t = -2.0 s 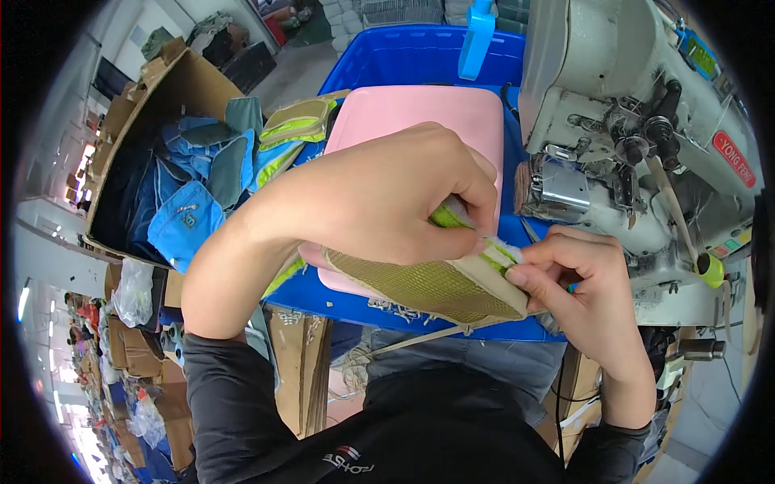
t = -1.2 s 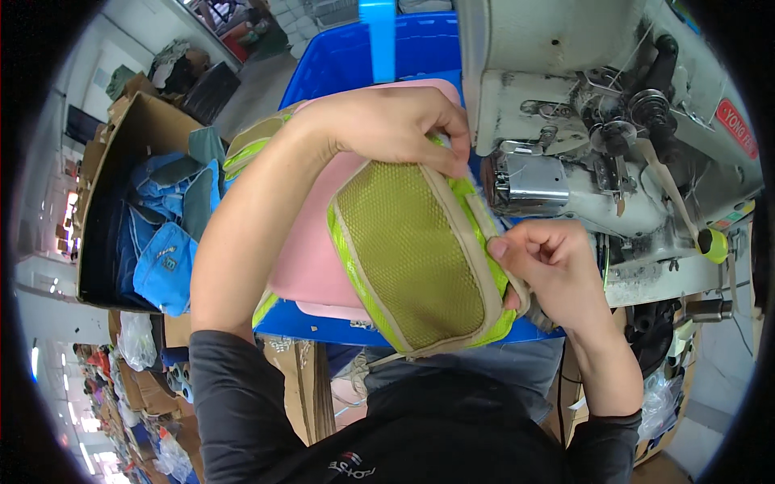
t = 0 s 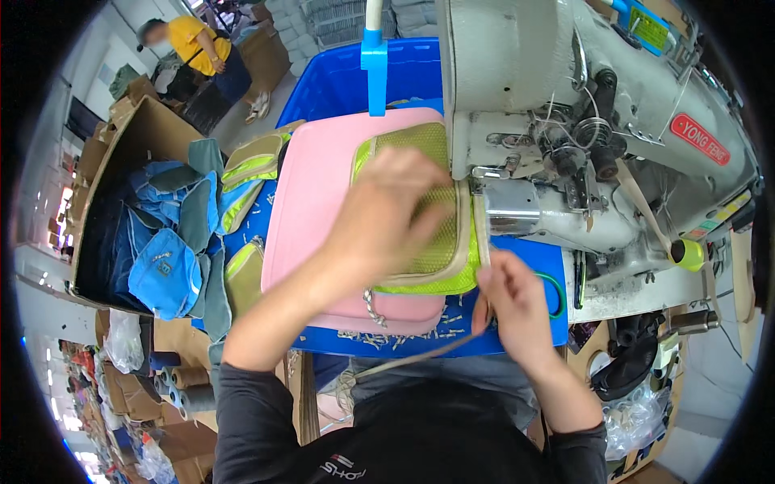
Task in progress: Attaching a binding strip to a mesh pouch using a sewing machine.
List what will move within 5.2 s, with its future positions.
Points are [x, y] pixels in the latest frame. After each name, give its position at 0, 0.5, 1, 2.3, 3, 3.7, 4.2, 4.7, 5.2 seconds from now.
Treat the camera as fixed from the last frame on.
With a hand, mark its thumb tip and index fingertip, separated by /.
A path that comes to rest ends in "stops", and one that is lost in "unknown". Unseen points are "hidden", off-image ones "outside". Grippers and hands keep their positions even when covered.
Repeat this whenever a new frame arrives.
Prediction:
green mesh pouch: [424, 212] [423, 202] [418, 210] [402, 178] [390, 188] [387, 216] [389, 215] [388, 207] [396, 214]
beige binding strip: [475, 329] [438, 356] [450, 341] [436, 307] [433, 307] [439, 313] [441, 314] [445, 311] [439, 305]
left hand: [441, 211]/[445, 178] [466, 264]/[474, 245] [472, 300]/[484, 278] [459, 251]/[472, 235] [452, 252]/[468, 234] [463, 266]/[474, 240] [463, 258]/[475, 235] [444, 270]/[467, 256] [439, 245]/[435, 218]
right hand: [480, 271]/[470, 264] [418, 472]/[386, 445] [470, 266]/[470, 273] [454, 237]/[452, 235] [455, 234]/[450, 238] [473, 226]/[468, 234] [472, 237]/[471, 253] [477, 226]/[469, 238] [476, 229]/[469, 240]

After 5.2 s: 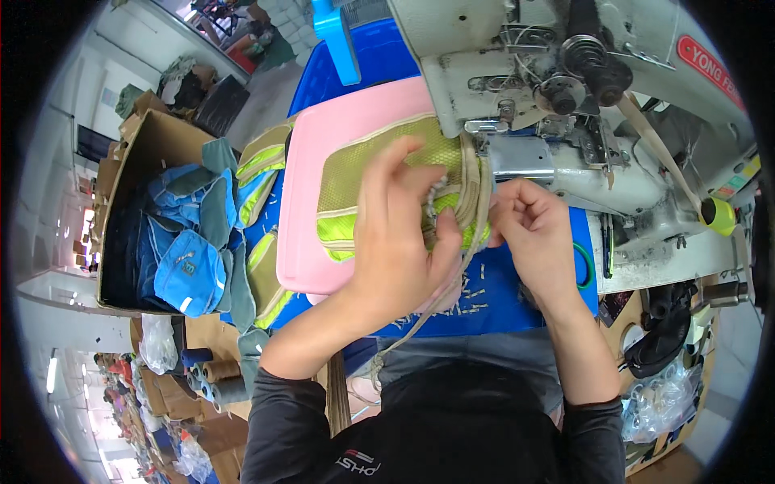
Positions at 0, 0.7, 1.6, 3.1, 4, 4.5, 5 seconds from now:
green mesh pouch: [400, 188] [404, 185] [394, 167] [414, 221] [427, 213] [426, 201] [419, 166]
beige binding strip: [454, 281] [466, 308] [462, 287] [462, 277] [498, 267] [490, 234] [472, 283]
left hand: [447, 217]/[437, 187] [475, 262]/[483, 239] [465, 237]/[479, 208] [464, 228]/[483, 202] [476, 239]/[490, 203] [499, 294]/[497, 276] [483, 240]/[489, 218]
right hand: [487, 197]/[481, 209] [483, 210]/[479, 209] [471, 209]/[471, 208] [468, 213]/[467, 216] [486, 197]/[485, 205] [492, 231]/[491, 221] [490, 198]/[482, 190]

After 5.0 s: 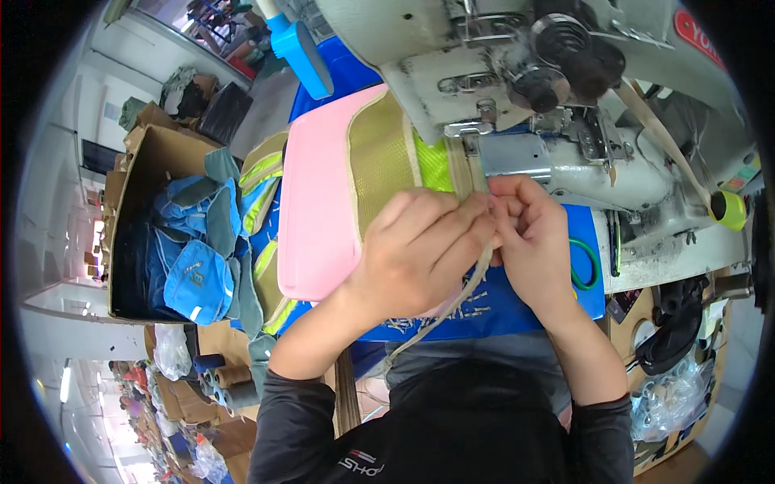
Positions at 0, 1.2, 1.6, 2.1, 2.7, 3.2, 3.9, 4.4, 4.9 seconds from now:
green mesh pouch: [412, 169] [402, 154] [386, 169] [386, 188] [386, 196] [390, 195] [392, 182] [392, 182] [391, 175]
beige binding strip: [470, 288] [443, 281] [459, 288] [444, 280] [449, 287] [477, 295] [494, 308] [513, 318] [482, 316]
left hand: [481, 244]/[485, 221] [459, 229]/[471, 201] [461, 234]/[476, 203] [459, 230]/[473, 198] [464, 247]/[477, 210] [478, 258]/[486, 225] [478, 386]/[500, 374] [334, 387]/[344, 364] [467, 230]/[479, 208]
right hand: [488, 199]/[479, 191] [449, 220]/[449, 215] [459, 217]/[460, 211] [458, 216]/[456, 219] [475, 217]/[472, 229] [484, 223]/[483, 230] [487, 244]/[470, 267] [517, 243]/[493, 262] [499, 342]/[483, 330]

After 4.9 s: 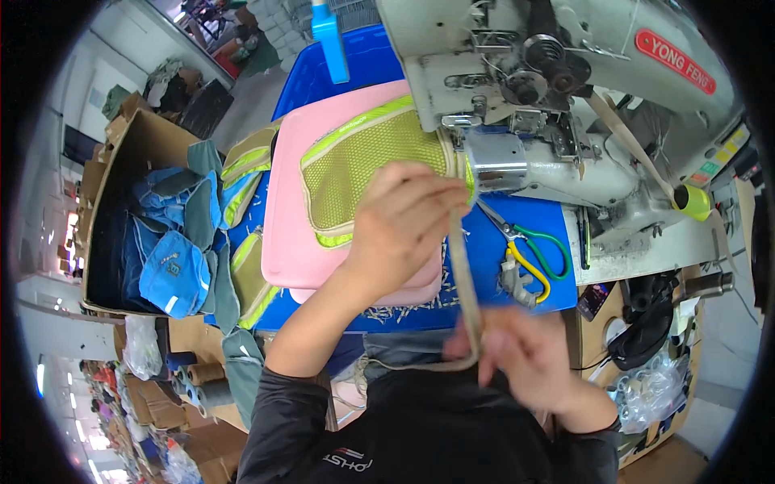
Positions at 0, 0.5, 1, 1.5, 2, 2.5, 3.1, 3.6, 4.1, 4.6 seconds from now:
green mesh pouch: [381, 167] [378, 169] [370, 164] [368, 174] [377, 194] [383, 218] [399, 224] [401, 216] stops
beige binding strip: [466, 296] [451, 285] [429, 265] [429, 266] [402, 257] [429, 262] [466, 260] [484, 257] [484, 257] [472, 279]
left hand: [451, 218]/[463, 197] [454, 230]/[470, 205] [439, 211]/[451, 188] [438, 209]/[452, 188] [428, 190]/[440, 174] [437, 210]/[453, 183] [450, 233]/[470, 189] [459, 233]/[476, 189] [448, 247]/[456, 200] [463, 195]/[442, 200]
right hand: [483, 321]/[466, 311] [452, 212]/[453, 214] [434, 211]/[434, 208] [440, 207]/[441, 211] [427, 199]/[432, 216] [446, 206]/[443, 214] [467, 194]/[458, 206] [476, 209]/[468, 224] [477, 197]/[473, 223] [465, 237]/[460, 260]

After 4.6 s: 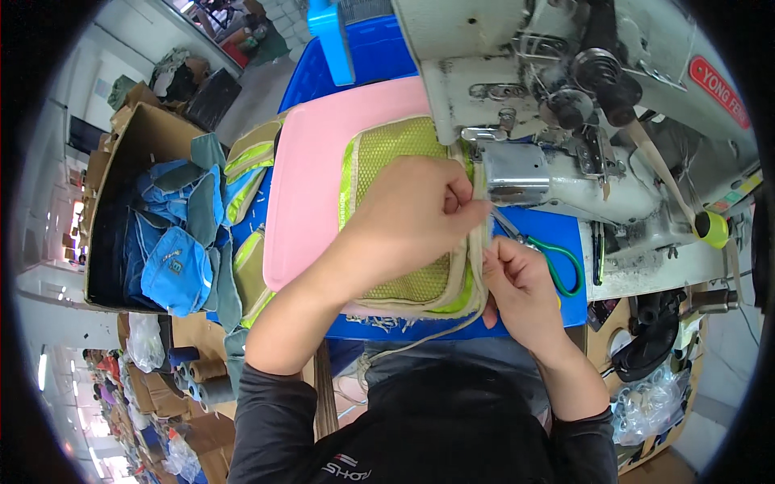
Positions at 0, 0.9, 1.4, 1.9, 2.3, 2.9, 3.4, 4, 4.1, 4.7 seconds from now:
beige binding strip: [483, 296] [453, 279] [433, 278] [404, 296] [387, 301] [400, 300] stops
scissors with green and yellow handles: [523, 241] [538, 258] [552, 262] [557, 262] [517, 290] [507, 290] [512, 291] [511, 295] [509, 290] [498, 260]
left hand: [479, 206]/[456, 210] [475, 221]/[478, 236] [479, 224]/[479, 245] [469, 238]/[470, 240] [472, 197]/[464, 212] [475, 191]/[474, 213] [474, 189]/[477, 213] [475, 188]/[477, 214] [474, 188]/[476, 214] [481, 199]/[477, 219]
right hand: [478, 251]/[471, 275] [563, 305]/[564, 272] [560, 305]/[565, 288] [533, 312]/[557, 291] [544, 328]/[504, 331] [537, 316]/[497, 341] [547, 319]/[494, 343] [549, 324]/[494, 347] [547, 320]/[494, 345] [539, 275]/[479, 325]

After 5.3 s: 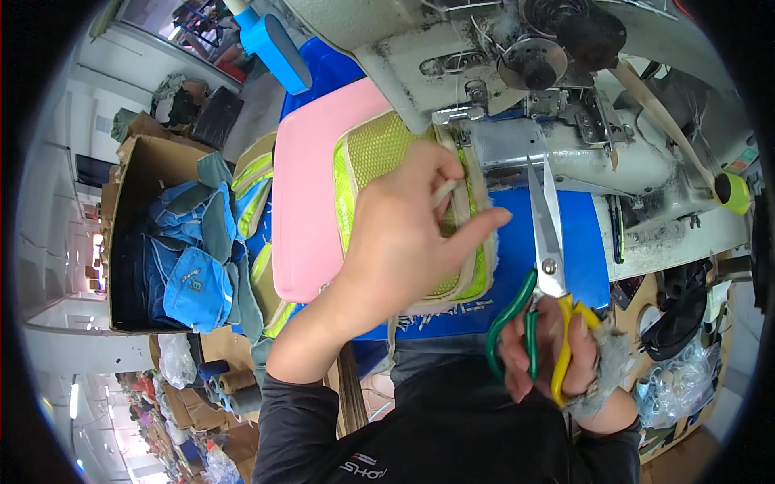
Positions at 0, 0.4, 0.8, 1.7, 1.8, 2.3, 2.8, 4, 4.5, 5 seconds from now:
green mesh pouch: [412, 206] [412, 206] [415, 209] [419, 209] [416, 209] [420, 208] [418, 211] [410, 203] [431, 208] [421, 215]
beige binding strip: [392, 333] [387, 313] [381, 304] [376, 303] [374, 304] [375, 296] [369, 315] [362, 345] [366, 345] [360, 317]
scissors with green and yellow handles: [549, 269] [558, 253] [571, 235] [582, 204] [580, 200] [586, 199] [582, 200] [577, 249] stops
left hand: [486, 199]/[455, 193] [462, 179]/[448, 168] [464, 180]/[456, 180] [458, 161]/[462, 142] [458, 162]/[462, 143] [463, 157]/[463, 143] [476, 183]/[457, 176] [468, 182]/[464, 187] [495, 184]/[491, 187] [472, 185]/[486, 167]
right hand: [590, 307]/[510, 324] [571, 290]/[565, 296] [578, 276]/[595, 267] [587, 256]/[620, 227] [587, 253]/[622, 221] [592, 249]/[624, 215] [584, 246]/[613, 218] [486, 189]/[495, 154] [537, 198]/[533, 190] [504, 207]/[506, 194]

